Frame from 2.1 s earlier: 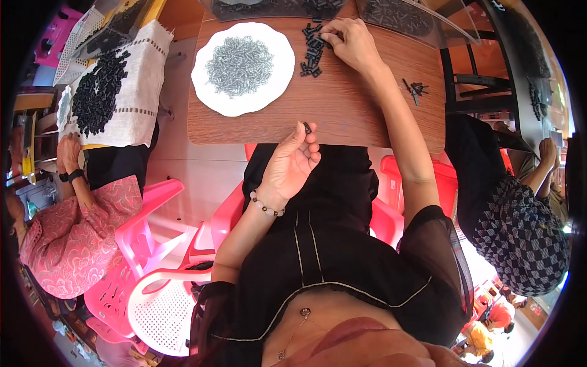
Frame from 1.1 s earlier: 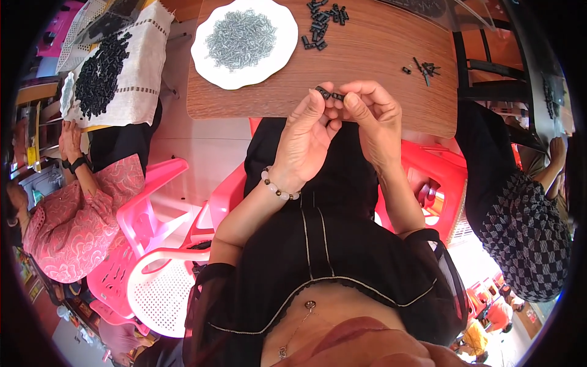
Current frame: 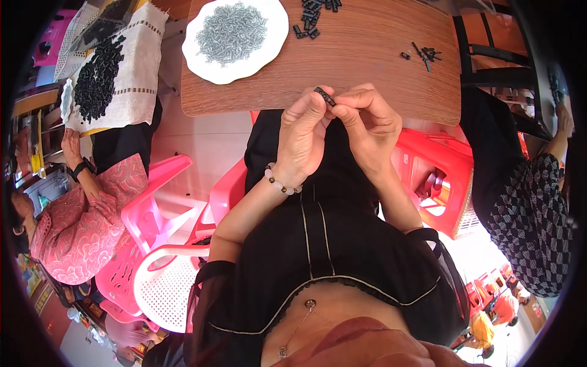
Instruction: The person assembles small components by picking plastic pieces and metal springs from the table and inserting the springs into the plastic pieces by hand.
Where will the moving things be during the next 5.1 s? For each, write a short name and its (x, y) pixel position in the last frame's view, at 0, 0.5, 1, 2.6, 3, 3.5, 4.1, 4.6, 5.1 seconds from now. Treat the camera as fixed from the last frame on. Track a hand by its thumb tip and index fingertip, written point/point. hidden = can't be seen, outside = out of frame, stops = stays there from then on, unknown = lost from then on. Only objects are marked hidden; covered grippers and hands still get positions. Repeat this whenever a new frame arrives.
black plastic housing: (322, 93) (328, 106) (334, 111) hidden hidden hidden hidden hidden hidden
black plastic insert: (331, 102) (338, 114) (342, 118) hidden hidden hidden hidden hidden hidden
black plastic housing: hidden hidden hidden hidden hidden (331, 21) (281, 78) (259, 89) (258, 83)
left hand: (314, 97)/(329, 95) (319, 112)/(336, 109) (325, 115)/(342, 112) (309, 88)/(320, 86) (309, 87)/(322, 87) (305, 83)/(320, 77) (282, 83)/(289, 67) (253, 88)/(255, 72) (255, 81)/(266, 68)
right hand: (335, 107)/(338, 101) (339, 110)/(339, 90) (339, 125)/(323, 104) outside (332, 11)/(349, 9) (336, 26)/(341, 20) (301, 82)/(296, 70) (258, 42)/(256, 33) (259, 37)/(261, 35)

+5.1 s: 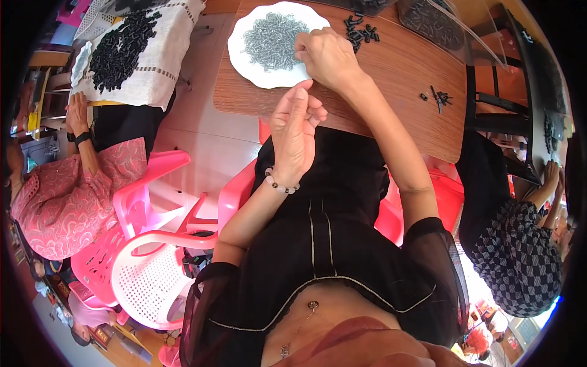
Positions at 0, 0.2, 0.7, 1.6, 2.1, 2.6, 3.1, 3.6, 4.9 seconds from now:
black plastic housing: (302, 96) (303, 94) (291, 82) (306, 70) (306, 75) (334, 102) (337, 106) (335, 107) (343, 106)
small metal spring: hidden hidden (298, 32) (313, 64) (312, 71) hidden hidden hidden hidden
black plastic insert: hidden hidden hidden hidden hidden hidden hidden (371, 30) (363, 106)
left hand: (301, 92)/(309, 83) (292, 92)/(311, 84) (278, 78)/(295, 74) (291, 67)/(308, 72) (292, 75)/(308, 76) (319, 99)/(334, 103) (327, 101)/(341, 106) (326, 102)/(339, 108) (334, 102)/(349, 107)
right hand: (303, 52)/(304, 50) (304, 49)/(305, 49) (297, 35)/(299, 39) (320, 53)/(314, 59) (317, 73)/(315, 68) (340, 110)/(335, 95) (369, 72)/(363, 61) (379, 29)/(376, 23) (366, 112)/(367, 102)

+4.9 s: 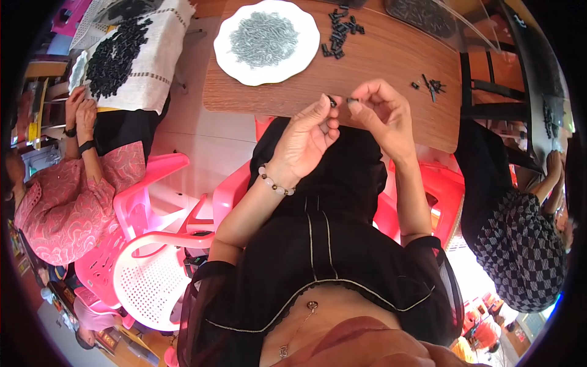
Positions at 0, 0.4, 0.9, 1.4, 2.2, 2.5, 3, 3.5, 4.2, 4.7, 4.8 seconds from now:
black plastic housing: (331, 101) (333, 104) (333, 104) (335, 111) (338, 119) (339, 124) (344, 135) (349, 142) (346, 133) (346, 122) (348, 113)
black plastic insert: (351, 100) (346, 113) (344, 116) (344, 123) (345, 130) (343, 134) (348, 145) (352, 151) (352, 140) (354, 125) (355, 118)
left hand: (322, 97)/(338, 102) (321, 100)/(335, 103) (320, 101)/(339, 101) (321, 108)/(340, 108) (334, 123)/(346, 123) (335, 127)/(347, 128) (333, 139)/(346, 138) (337, 146)/(350, 144) (336, 137)/(351, 129) (340, 129)/(352, 116) (338, 121)/(350, 108)
right hand: (354, 105)/(355, 95) (353, 117)/(351, 106) (346, 124)/(349, 113) (347, 134)/(352, 127) (343, 141)/(351, 136) (342, 144)/(351, 138) (340, 156)/(337, 125) (343, 165)/(339, 133) (351, 149)/(358, 117) (357, 131)/(360, 124) (358, 123)/(362, 117)

